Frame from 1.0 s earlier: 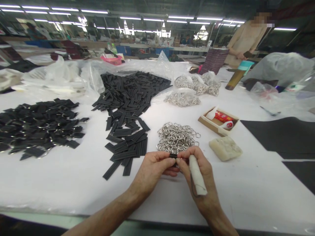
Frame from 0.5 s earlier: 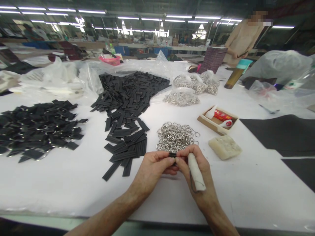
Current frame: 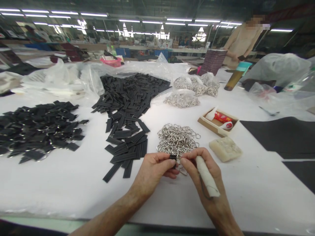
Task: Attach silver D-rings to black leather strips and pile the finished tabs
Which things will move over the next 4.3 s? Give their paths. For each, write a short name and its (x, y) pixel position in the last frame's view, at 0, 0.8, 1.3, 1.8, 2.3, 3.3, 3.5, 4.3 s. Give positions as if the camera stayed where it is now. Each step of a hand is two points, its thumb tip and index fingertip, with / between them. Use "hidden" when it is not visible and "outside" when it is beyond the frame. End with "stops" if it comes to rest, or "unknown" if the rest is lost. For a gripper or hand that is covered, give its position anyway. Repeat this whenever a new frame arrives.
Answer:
black leather tab with D-ring: (173, 159) (173, 159) (176, 159) (177, 161) (179, 162) (181, 168) (180, 169) (176, 167)
awl with white wrapped handle: (206, 176) (285, 171) (276, 153) (266, 154) (255, 166) (224, 158) (224, 156) (249, 172)
left hand: (177, 161)/(179, 164) (179, 160)/(178, 162) (182, 162)/(179, 161) (182, 161)/(181, 166) (183, 163)/(185, 166) (185, 170)/(187, 174) (184, 171)/(186, 176) (179, 167)/(181, 174)
right hand: (185, 159)/(189, 161) (250, 150)/(250, 160) (251, 139)/(248, 151) (242, 143)/(242, 153) (226, 152)/(225, 162) (200, 151)/(202, 164) (198, 151)/(202, 165) (212, 157)/(212, 167)

